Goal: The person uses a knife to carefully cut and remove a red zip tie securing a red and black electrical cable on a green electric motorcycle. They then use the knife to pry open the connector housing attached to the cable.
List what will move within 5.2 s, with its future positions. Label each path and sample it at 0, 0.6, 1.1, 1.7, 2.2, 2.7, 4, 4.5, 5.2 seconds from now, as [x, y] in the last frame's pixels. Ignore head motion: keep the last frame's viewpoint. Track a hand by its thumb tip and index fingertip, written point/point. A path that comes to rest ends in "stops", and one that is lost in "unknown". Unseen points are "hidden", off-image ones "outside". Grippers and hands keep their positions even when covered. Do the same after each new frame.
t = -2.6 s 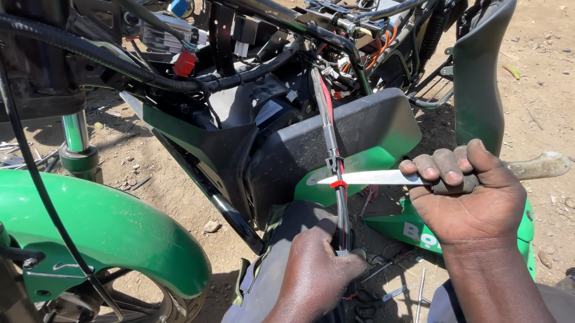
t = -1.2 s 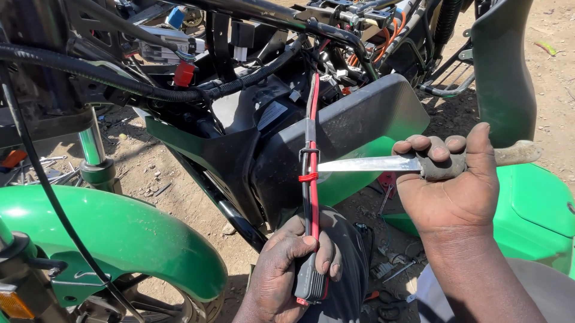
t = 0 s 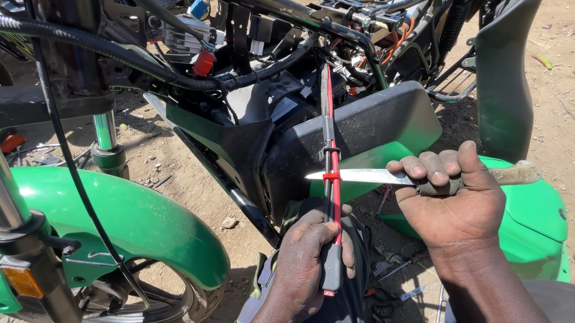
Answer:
knife with worn, wrapped handle: [422, 177] [468, 165] [442, 156] [447, 156] [407, 159] [392, 170] [435, 177] [422, 171] [363, 173]
red and black cable with connector and red tie: [332, 169] [338, 163] [330, 163] [330, 164] [332, 163] [332, 166] [313, 162] stops
left hand: [334, 223]/[355, 213] [353, 222]/[352, 231] [342, 242]/[323, 237] [341, 266]/[327, 220] [342, 264]/[327, 219] [342, 273]/[328, 221] [309, 249]/[305, 219] [317, 251]/[307, 220] [320, 250]/[315, 222]
right hand: [467, 145]/[457, 175] [545, 128]/[521, 155] [503, 115]/[484, 144] [507, 112]/[490, 140] [455, 121]/[434, 148] [425, 140]/[416, 169] [499, 146]/[473, 175] [478, 140]/[456, 168] [408, 145]/[396, 169]

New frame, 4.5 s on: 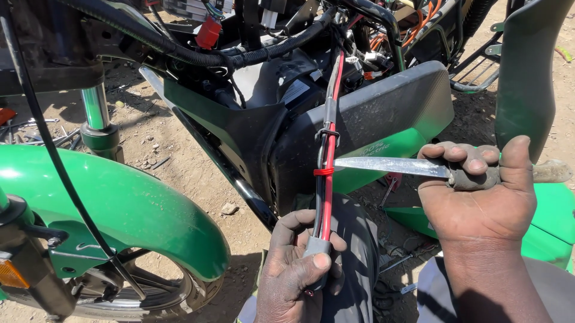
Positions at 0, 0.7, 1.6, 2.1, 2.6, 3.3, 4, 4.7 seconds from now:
knife with worn, wrapped handle: [449, 170] [385, 171] [403, 192] [469, 180] [468, 174] [409, 188] [489, 185] [442, 179]
red and black cable with connector and red tie: [326, 154] [327, 157] [335, 160] [350, 161] [354, 161] [352, 164] [344, 163] [324, 158]
left hand: [326, 255]/[314, 218] [331, 257]/[323, 220] [337, 256]/[327, 221] [356, 264]/[343, 222] [365, 265]/[352, 223] [362, 265]/[350, 225] [364, 270]/[332, 223] [333, 261]/[315, 219]
right hand: [522, 138]/[491, 169] [441, 140]/[425, 168] [463, 168]/[445, 196] [541, 147]/[519, 172] [523, 160]/[522, 168] [465, 160]/[447, 188] [563, 174]/[544, 189] [518, 148]/[488, 176]

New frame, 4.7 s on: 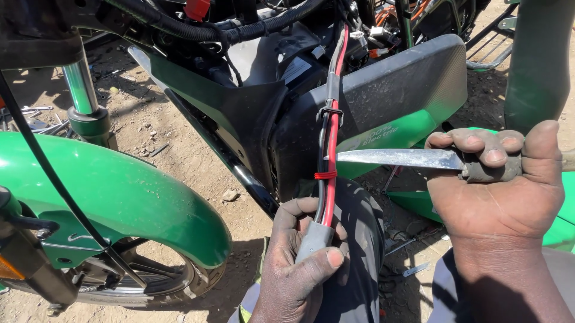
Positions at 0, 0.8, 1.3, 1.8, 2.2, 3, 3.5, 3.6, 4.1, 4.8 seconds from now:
knife with worn, wrapped handle: [460, 161] [401, 184] [439, 199] [413, 173] [404, 189] [398, 189] [397, 205] [398, 207] [406, 212] [414, 240]
red and black cable with connector and red tie: [329, 140] [333, 143] [341, 143] [337, 140] [334, 144] [332, 146] [334, 149] stops
left hand: [339, 251]/[320, 206] [342, 252]/[323, 213] [344, 245]/[335, 239] [338, 209]/[314, 240] [333, 213]/[311, 203] [333, 218]/[327, 201] [338, 220]/[330, 205] [339, 218]/[330, 206] [341, 247]/[332, 201] [346, 246]/[332, 220]
right hand: [550, 125]/[512, 157] [461, 156]/[439, 185] [487, 178]/[465, 199] [454, 148]/[435, 170] [441, 165]/[425, 193] [429, 168]/[415, 197] [431, 184]/[420, 216] [430, 190]/[420, 222] [439, 192]/[426, 224] [443, 230]/[430, 255]

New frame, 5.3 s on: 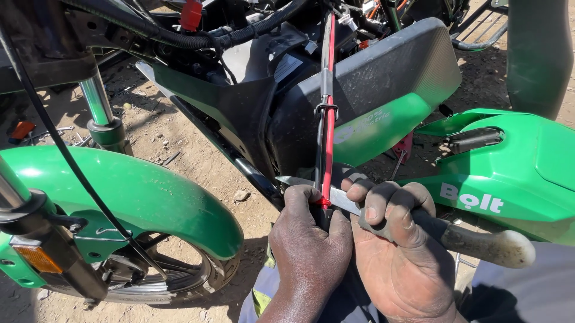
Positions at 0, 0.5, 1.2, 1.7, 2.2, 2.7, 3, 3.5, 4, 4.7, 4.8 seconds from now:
knife with worn, wrapped handle: [391, 218] [387, 189] [386, 207] [506, 172] [380, 177] [372, 198] [388, 191] [424, 181] [377, 201] [436, 183] [439, 182]
red and black cable with connector and red tie: [325, 136] [333, 125] [333, 132] [321, 132] [331, 130] [332, 133] [323, 132] [313, 133] [306, 135] stops
left hand: [335, 214]/[320, 200] [365, 243]/[350, 191] [360, 225]/[343, 211] [355, 218]/[342, 200] [369, 235]/[345, 223] [355, 229]/[336, 229] [341, 225]/[320, 208] [313, 218]/[333, 209] [292, 197]/[332, 211] [308, 214]/[322, 193] [298, 210]/[318, 199]
right hand: [400, 213]/[395, 223] [458, 162]/[429, 182] [448, 181]/[424, 206] [570, 165]/[563, 177] [441, 134]/[420, 164] [435, 168]/[418, 196] [460, 157]/[436, 183] [500, 140]/[470, 172] [432, 170]/[417, 202] [518, 144]/[491, 177] [519, 146]/[498, 172]

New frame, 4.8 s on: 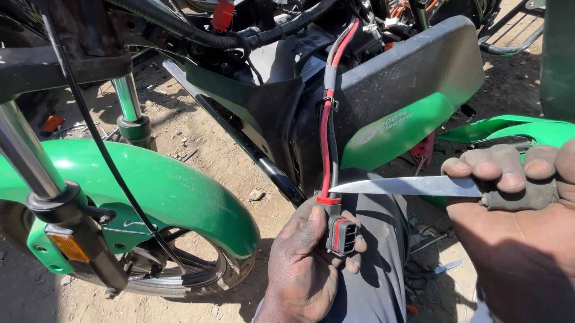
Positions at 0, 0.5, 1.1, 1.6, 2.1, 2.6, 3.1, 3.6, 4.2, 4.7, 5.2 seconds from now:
knife with worn, wrapped handle: [472, 188] [470, 179] [407, 190] [418, 204] [445, 180] [391, 185] [425, 183] [440, 181] [411, 198] [421, 196] [408, 200]
red and black cable with connector and red tie: [328, 135] [329, 133] [327, 133] [334, 133] [333, 133] [324, 130] [335, 130] [355, 130] [342, 136] [341, 136] [339, 132]
left hand: [320, 210]/[340, 200] [358, 215]/[346, 202] [359, 221]/[347, 214] [363, 224]/[346, 211] [343, 235]/[356, 202] [331, 229]/[339, 210] [346, 235]/[361, 214] [370, 245]/[359, 204] [342, 246]/[340, 221] [337, 244]/[346, 215] [337, 237]/[337, 210]
right hand: [564, 152]/[539, 179] [557, 155]/[534, 162] [465, 157]/[447, 190] [479, 178]/[461, 208] [531, 145]/[500, 173] [440, 160]/[426, 194] [502, 148]/[479, 178] [521, 141]/[494, 173] [466, 172]/[452, 206] [484, 162]/[468, 193] [468, 172]/[457, 202]

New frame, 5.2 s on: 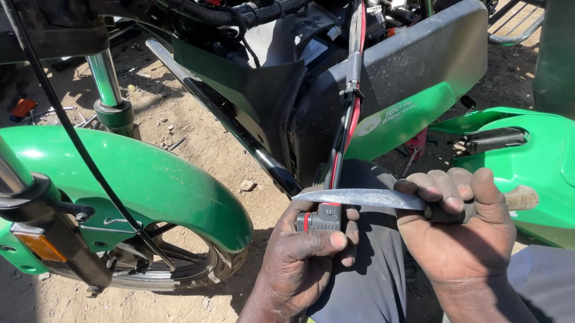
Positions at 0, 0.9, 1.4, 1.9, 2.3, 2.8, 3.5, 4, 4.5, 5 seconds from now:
knife with worn, wrapped handle: [420, 201] [482, 189] [479, 186] [467, 184] [449, 199] [442, 220] [458, 222] [507, 192] [458, 181] [456, 201]
red and black cable with connector and red tie: [347, 127] [362, 126] [359, 128] [363, 128] [358, 131] [358, 133] [356, 135] [362, 131] [346, 124] [347, 128]
left hand: [346, 241]/[343, 211] [361, 247]/[367, 193] [364, 245]/[367, 208] [352, 245]/[313, 183] [355, 239]/[316, 178] [353, 242]/[326, 176] [349, 237]/[296, 173] [365, 237]/[333, 214] [350, 229]/[354, 207] [383, 241]/[364, 217]
right hand: [488, 173]/[474, 205] [565, 162]/[553, 184] outside/[547, 176] [528, 158]/[510, 193] [487, 187]/[473, 215] [489, 217]/[475, 232] [503, 209]/[485, 230] outside [543, 141]/[518, 173] [520, 184]/[495, 211]

